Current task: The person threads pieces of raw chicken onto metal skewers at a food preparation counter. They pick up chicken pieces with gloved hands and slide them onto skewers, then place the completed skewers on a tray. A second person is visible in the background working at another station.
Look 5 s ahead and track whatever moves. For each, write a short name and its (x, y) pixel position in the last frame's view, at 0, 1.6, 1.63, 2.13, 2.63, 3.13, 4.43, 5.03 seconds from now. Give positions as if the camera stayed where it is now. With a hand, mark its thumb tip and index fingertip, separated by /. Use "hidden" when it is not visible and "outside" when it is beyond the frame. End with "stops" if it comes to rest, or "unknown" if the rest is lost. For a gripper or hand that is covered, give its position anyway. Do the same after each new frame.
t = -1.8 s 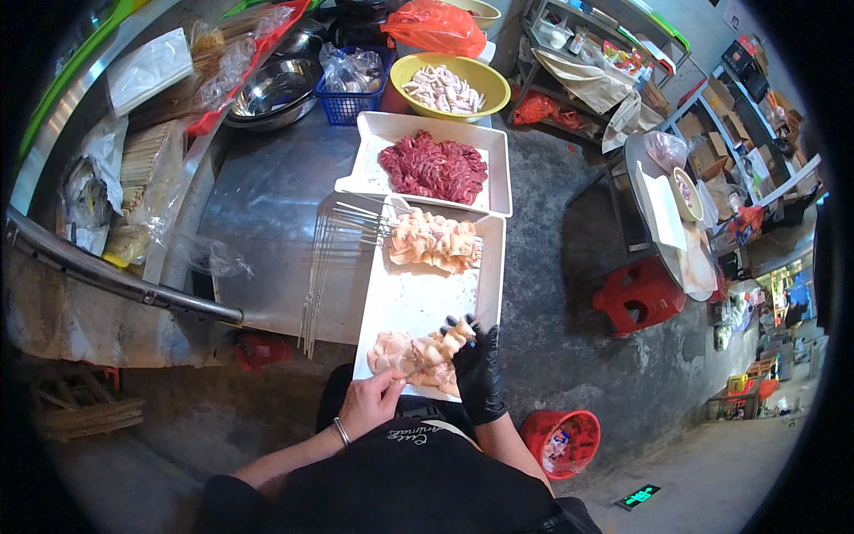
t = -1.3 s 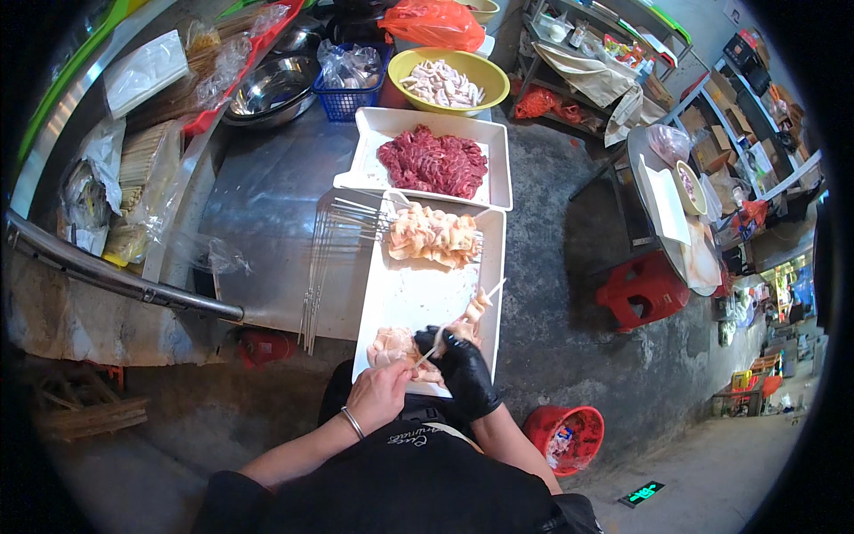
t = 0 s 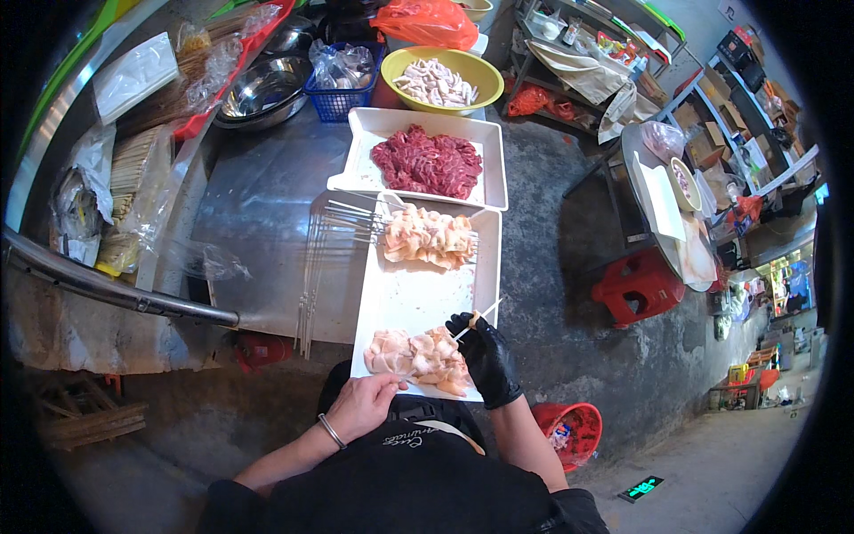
metal skewer with chicken pieces: (438, 351) (416, 338) (416, 338) (419, 345) (422, 342) (422, 341) (430, 348) (417, 343)
left hand: (395, 386)/(400, 386) (350, 372)/(357, 363) (350, 372)/(357, 363) (369, 377)/(376, 370) (357, 378)/(366, 370) (359, 376)/(368, 366) (371, 382)/(380, 373) (357, 379)/(366, 371)
right hand: (480, 319)/(463, 317) (486, 311)/(475, 307) (486, 310)/(476, 307) (470, 323)/(467, 312) (506, 311)/(496, 303) (497, 310)/(491, 303) (495, 319)/(488, 315) (481, 319)/(465, 316)

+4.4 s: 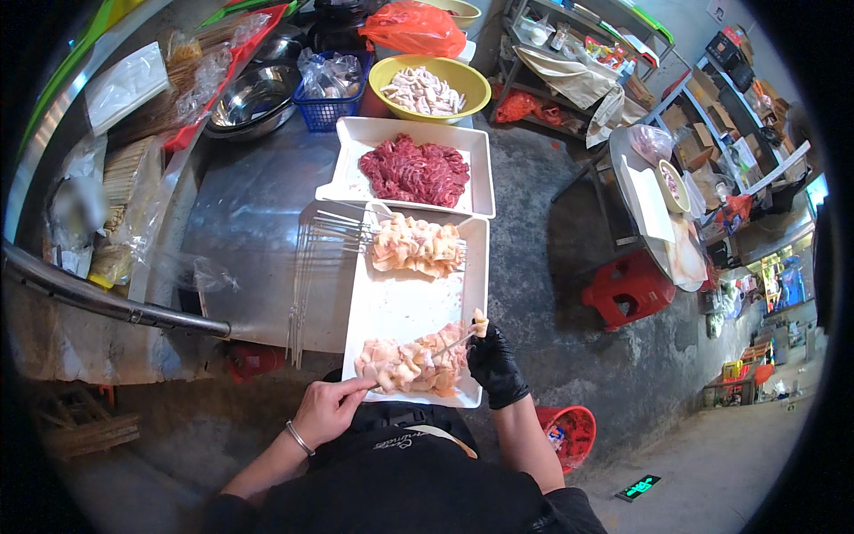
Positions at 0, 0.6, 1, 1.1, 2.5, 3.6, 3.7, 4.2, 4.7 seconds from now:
metal skewer with chicken pieces: (420, 356) (407, 352) (407, 355) (407, 355) (416, 359) (389, 341) (393, 350) (403, 366) (404, 364)
raw chicken piece: hidden hidden hidden hidden hidden (420, 369) (440, 361) (455, 334) (464, 328)
left hand: (363, 391)/(371, 382) (348, 388)/(357, 380) (348, 391)/(357, 384) (347, 391)/(357, 384) (373, 389)/(379, 382) (339, 379)/(346, 369) (335, 385)/(341, 376) (338, 399)/(343, 391) (341, 397)/(346, 391)
right hand: (484, 326)/(477, 323) (470, 326)/(455, 324) (460, 336)/(451, 338) (462, 335)/(454, 336) (454, 329)/(443, 326) (427, 369)/(424, 367) (444, 360)/(437, 351) (463, 335)/(454, 328) (463, 336)/(458, 326)

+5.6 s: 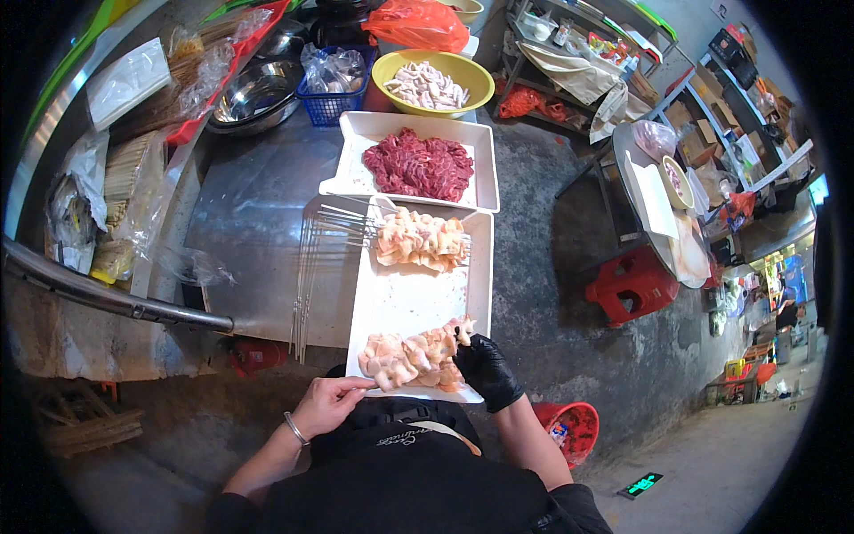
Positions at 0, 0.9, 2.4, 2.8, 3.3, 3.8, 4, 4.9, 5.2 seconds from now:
metal skewer with chicken pieces: (416, 358) (420, 355) (435, 322) (436, 323) (435, 325) (433, 332) (428, 345) (409, 267) (409, 267)
raw chicken piece: (463, 331) (469, 325) (479, 279) (481, 276) (481, 281) (480, 293) (480, 303) (454, 271) hidden
left hand: (359, 391)/(368, 383) (375, 390)/(380, 382) (385, 375)/(388, 375) (385, 380)/(389, 380) (382, 381)/(387, 383) (379, 385)/(385, 386) (372, 387)/(377, 387) (352, 254)/(346, 255) (295, 289)/(288, 291)
right hand: (473, 335)/(464, 329) (475, 338)/(476, 327) (438, 324)/(421, 318) (455, 313)/(442, 305) (447, 325)/(434, 319) (461, 311)/(447, 306) (479, 304)/(466, 296) (440, 296)/(433, 288) (444, 301)/(435, 298)

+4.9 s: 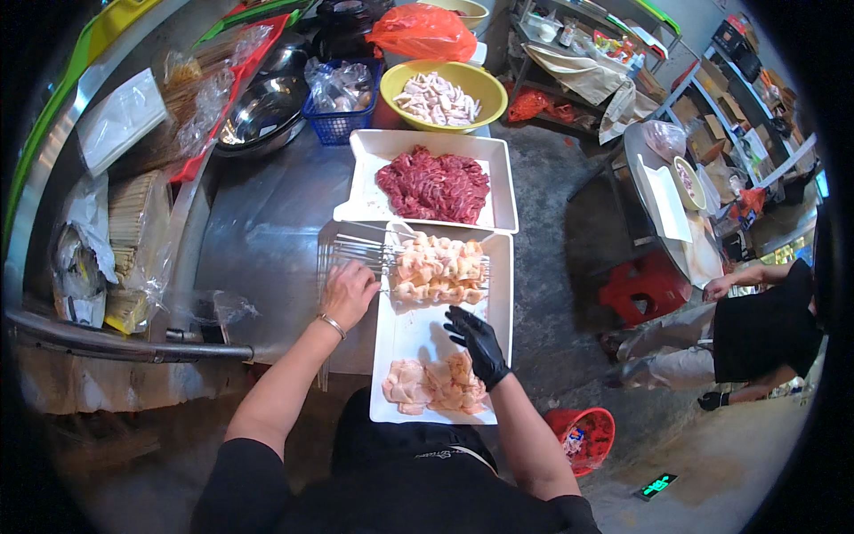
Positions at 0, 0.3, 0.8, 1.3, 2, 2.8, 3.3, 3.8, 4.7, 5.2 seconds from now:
metal skewer with chicken pieces: hidden (321, 293) (295, 303) (321, 344) (393, 391) (412, 393) (415, 396) (418, 395) (428, 389) (416, 377)
raw chicken piece: hidden hidden hidden hidden (459, 372) (469, 357) (469, 361) (467, 375) (479, 350) (412, 379)
left hand: (371, 283)/(365, 283) (314, 314)/(306, 317) (288, 325)/(289, 327) (321, 364)/(326, 363) (370, 406)/(371, 404) (380, 414)/(388, 404) (387, 415)/(396, 404) (386, 412)/(397, 402) (411, 404)/(414, 398) (379, 397)/(382, 392)
right hand: (460, 321)/(453, 311) (464, 326)/(456, 323) (462, 386)/(458, 379) (426, 394)/(419, 393) (458, 376)/(461, 369) (476, 355)/(468, 349) (476, 359)/(470, 351) (475, 372)/(469, 367) (483, 354)/(471, 353) (434, 373)/(440, 366)

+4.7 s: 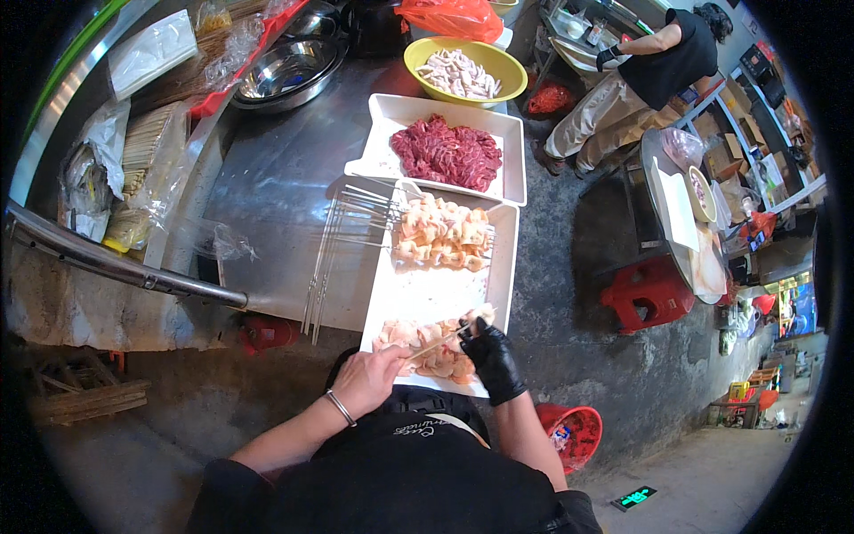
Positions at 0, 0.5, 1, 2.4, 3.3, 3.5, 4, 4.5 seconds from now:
metal skewer with chicken pieces: (420, 351) (409, 334) (412, 347) (420, 343) stops
raw chicken piece: (476, 318) (405, 337) (397, 353) (403, 348) (416, 350) (418, 348) (406, 353) (405, 349)
raw chicken piece: hidden (431, 332) (462, 315) (464, 322) (465, 324) (464, 323) (472, 323) (462, 324)
left hand: (401, 362)/(405, 356) (369, 351)/(373, 347) (359, 370)/(364, 368) (367, 366)/(376, 357) (383, 370)/(393, 359) (382, 370)/(392, 359) (368, 375)/(379, 365) (378, 372)/(388, 360)
right hand: (480, 322)/(467, 321) (429, 338)/(435, 332) (474, 322)/(464, 316) (477, 320)/(470, 317) (483, 328)/(469, 326) (478, 328)/(469, 325) (486, 326)/(484, 318) (474, 335)/(475, 324)

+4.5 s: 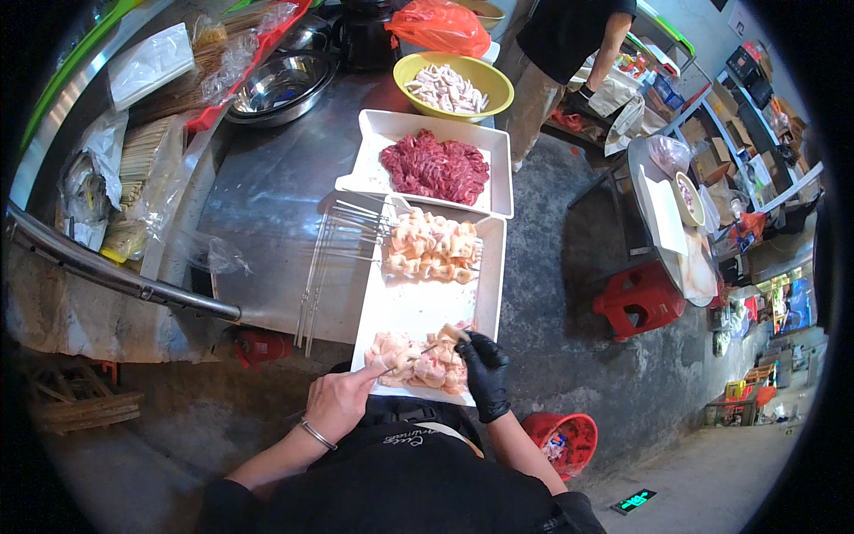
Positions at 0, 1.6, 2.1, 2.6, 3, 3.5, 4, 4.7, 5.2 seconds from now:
metal skewer with chicken pieces: (414, 356) (404, 344) (376, 322) (406, 353) (404, 355) (411, 358) (411, 347) (423, 354) (433, 343)
raw chicken piece: (396, 360) (393, 349) (358, 335) (381, 364) (384, 366) (390, 365) (387, 355) (393, 363) (393, 360)
raw chicken piece: (452, 335) (419, 335) (381, 313) (407, 352) (411, 353) (419, 353) (415, 345) (420, 348) (423, 350)
raw chicken piece: hidden hidden (384, 361) (457, 322) (454, 326) (461, 327) (449, 327) (445, 337) (472, 313)
left hand: (371, 383)/(380, 371) (360, 372)/(368, 364) (329, 363)/(336, 353) (345, 383)/(352, 374) (354, 387)/(363, 377) (355, 385)/(366, 375) (351, 373)/(360, 363) (385, 380)/(386, 376) (383, 377)/(385, 371)
right hand: (465, 346)/(465, 335) (415, 361)/(410, 352) (385, 370)/(386, 357) (466, 322)/(455, 313) (452, 331)/(451, 320) (466, 330)/(459, 320) (466, 328)/(458, 319) (467, 326)/(455, 322) (429, 342)/(413, 341)

